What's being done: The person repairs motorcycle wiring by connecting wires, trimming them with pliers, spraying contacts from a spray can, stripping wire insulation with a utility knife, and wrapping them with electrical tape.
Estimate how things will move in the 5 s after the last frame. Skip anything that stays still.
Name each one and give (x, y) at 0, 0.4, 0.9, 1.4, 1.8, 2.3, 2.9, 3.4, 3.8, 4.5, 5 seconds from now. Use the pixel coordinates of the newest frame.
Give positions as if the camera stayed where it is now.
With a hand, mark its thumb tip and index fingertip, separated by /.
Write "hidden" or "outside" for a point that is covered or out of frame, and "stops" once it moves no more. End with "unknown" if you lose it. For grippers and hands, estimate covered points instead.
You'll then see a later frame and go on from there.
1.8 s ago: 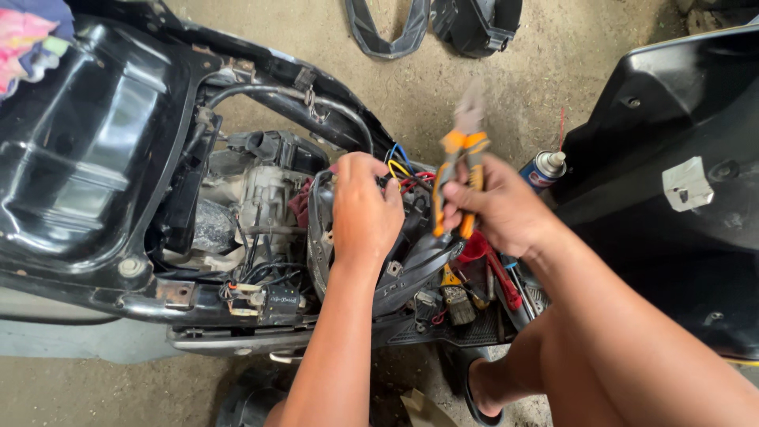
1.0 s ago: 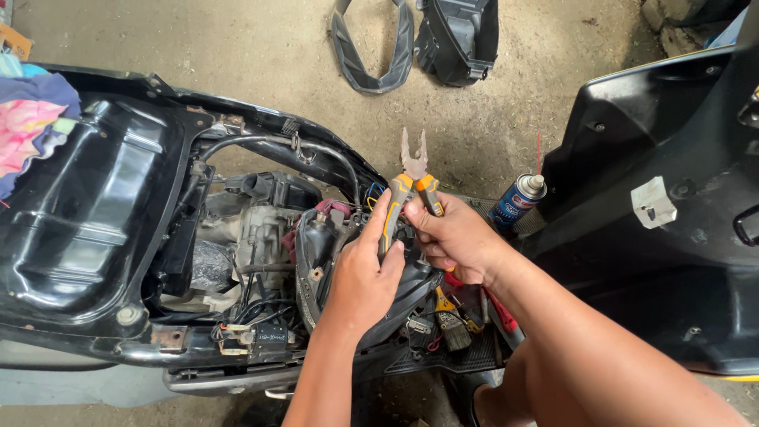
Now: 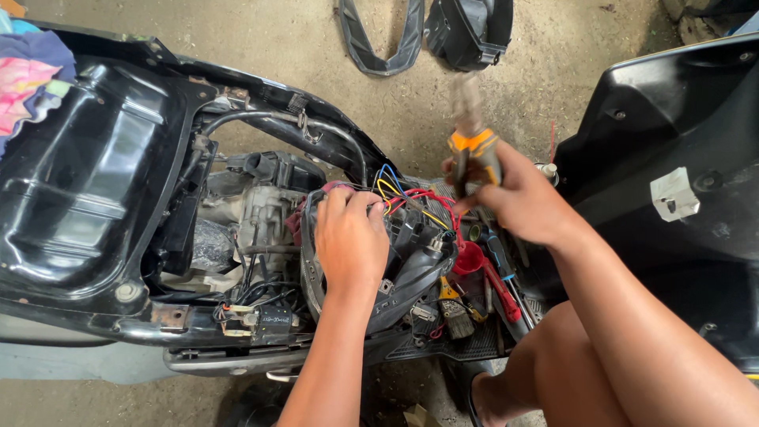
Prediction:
orange and grey pliers: (472, 145) (442, 186) (435, 189) (433, 190) (431, 192) (432, 190) (440, 207) (454, 222) (468, 189) (492, 176) (514, 200)
left hand: (381, 206)/(378, 203) (383, 198)/(380, 196) (384, 195)/(380, 198) (383, 191)/(381, 196) (383, 192)/(380, 195) (388, 196)/(384, 198) (390, 201)/(390, 198) (390, 199)/(388, 200) (391, 193)/(389, 194) (389, 195)/(387, 198) (383, 192)/(384, 192)
right hand: (473, 191)/(450, 142) (484, 202)/(426, 166) (483, 193)/(425, 169) (475, 191)/(423, 168) (474, 188)/(422, 169) (478, 190)/(436, 158) (480, 214)/(454, 187) (500, 239)/(464, 235) (499, 220)/(467, 168) (514, 199)/(499, 160) (516, 230)/(511, 194)

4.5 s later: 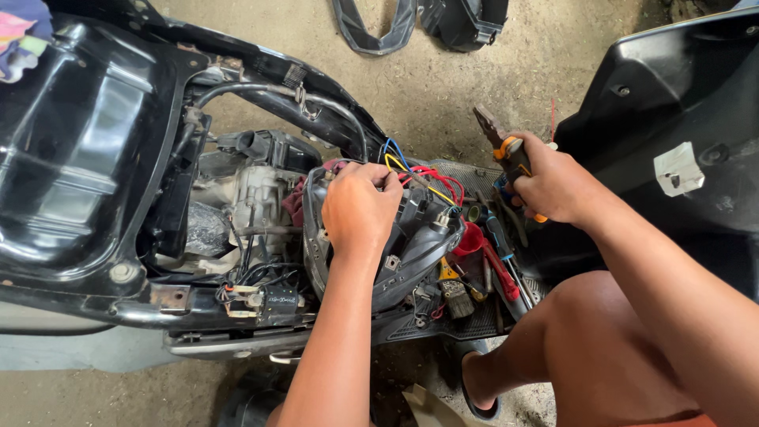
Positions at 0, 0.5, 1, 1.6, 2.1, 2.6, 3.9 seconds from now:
orange and grey pliers: (506, 151) (520, 180) (515, 225) (516, 271) (515, 242) stops
blue spray can with red straw: (508, 185) (508, 185) (508, 185) (508, 185) (531, 161) (526, 165) (517, 302)
left hand: (391, 175)/(388, 179) (384, 172)/(385, 173) (380, 171)/(378, 171) (373, 167)/(374, 170) (378, 164)/(374, 161) (380, 166)/(375, 165) (376, 169)/(384, 159)
right hand: (518, 180)/(504, 140) (516, 213)/(510, 177) (507, 236)/(510, 235) (490, 265)/(514, 228) (521, 173)/(568, 137) (516, 167)/(558, 133) (465, 299)/(472, 223)

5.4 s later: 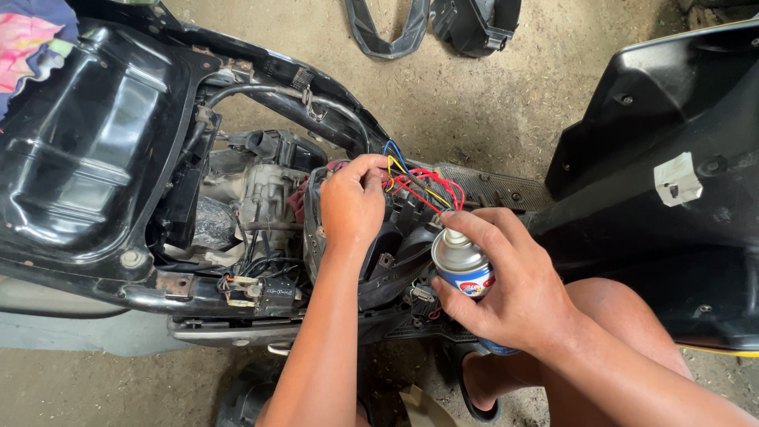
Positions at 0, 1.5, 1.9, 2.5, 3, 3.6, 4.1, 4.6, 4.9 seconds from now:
blue spray can with red straw: (468, 275) (526, 221) (555, 118) (527, 161) (520, 169) (523, 170) (524, 171) (565, 205) (565, 205)
bundle of red, yellow and blue wires: (407, 176) (407, 173) (407, 168) (403, 170) (403, 170) (402, 168) (402, 170) (392, 188) (392, 188)
left hand: (377, 168)/(385, 158) (387, 174)/(383, 163) (391, 174)/(383, 158) (390, 179)/(381, 164) (380, 170)/(380, 163) (374, 166)/(375, 159) (376, 167)/(373, 153) (376, 215)/(362, 195) (375, 238)/(372, 221)
right hand: (438, 281)/(450, 215) (492, 200)/(525, 138) (529, 95)/(584, 29) (521, 153)/(560, 131) (516, 162)/(553, 142) (517, 160)/(560, 146) (542, 129)/(583, 126) (491, 165)/(500, 159) (463, 210)/(470, 205)

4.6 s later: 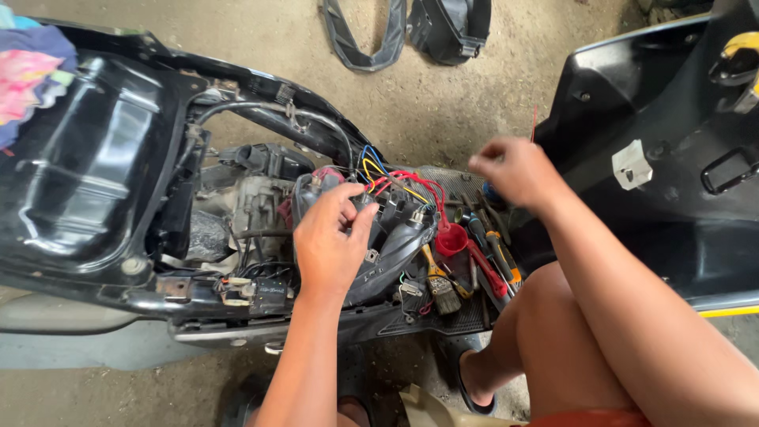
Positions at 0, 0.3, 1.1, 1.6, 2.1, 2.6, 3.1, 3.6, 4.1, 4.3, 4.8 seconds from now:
left hand: (372, 208)/(358, 189) (372, 227)/(368, 211) (351, 191)/(346, 184) (362, 180)/(357, 174) (369, 182)/(353, 169) (382, 186)/(376, 188) (382, 192)/(380, 190) (387, 191)/(382, 184) (383, 192)/(379, 190) (382, 194)/(379, 192) (387, 185)/(377, 183)
right hand: (478, 159)/(486, 154) (454, 202)/(461, 197) (427, 183)/(431, 180) (411, 192)/(414, 183) (413, 190)/(414, 181) (414, 187)/(416, 180) (412, 182)/(412, 163) (387, 184)/(386, 176) (384, 183)/(381, 178) (384, 185)/(383, 180) (407, 169)/(401, 163)

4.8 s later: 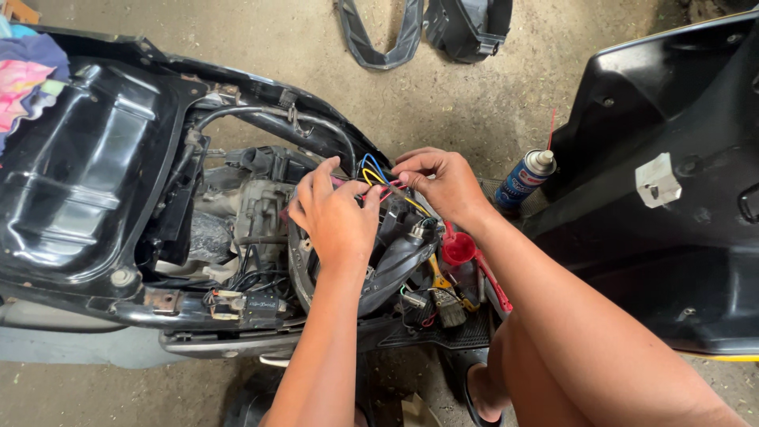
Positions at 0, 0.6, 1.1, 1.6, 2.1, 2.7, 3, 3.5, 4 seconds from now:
left hand: (378, 195)/(368, 192) (372, 193)/(369, 192) (370, 197)/(366, 190) (368, 187)/(363, 188) (368, 191)/(365, 188) (366, 189)/(362, 187) (365, 192)/(363, 187) (352, 170)/(361, 172) (369, 195)/(357, 187)
right hand: (401, 177)/(395, 170) (415, 171)/(413, 170) (426, 161)/(430, 174) (429, 160)/(435, 174) (431, 161)/(437, 174) (429, 163)/(434, 173) (428, 162)/(433, 173) (433, 157)/(425, 170) (431, 170)/(429, 168)

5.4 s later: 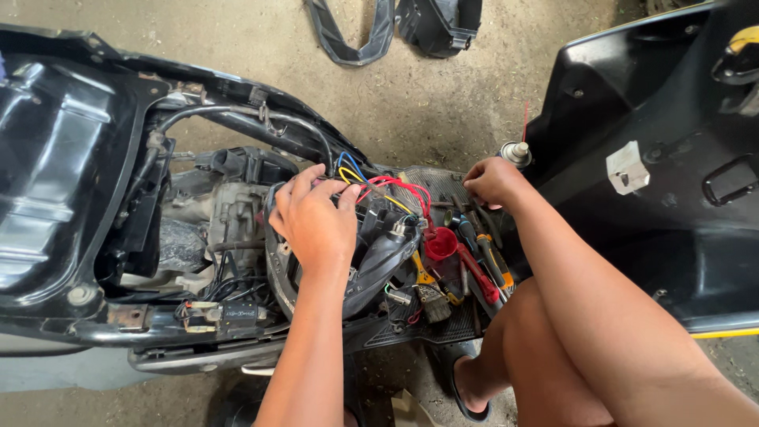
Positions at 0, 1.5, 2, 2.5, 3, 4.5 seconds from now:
red utility knife: (479, 274) (479, 274) (479, 274) (479, 274) (483, 280) (440, 133)
right hand: (468, 184)/(465, 184) (448, 181)/(446, 183) (446, 182)/(443, 183) (446, 183)/(442, 183) (468, 258)/(473, 259) (456, 154)/(456, 106)

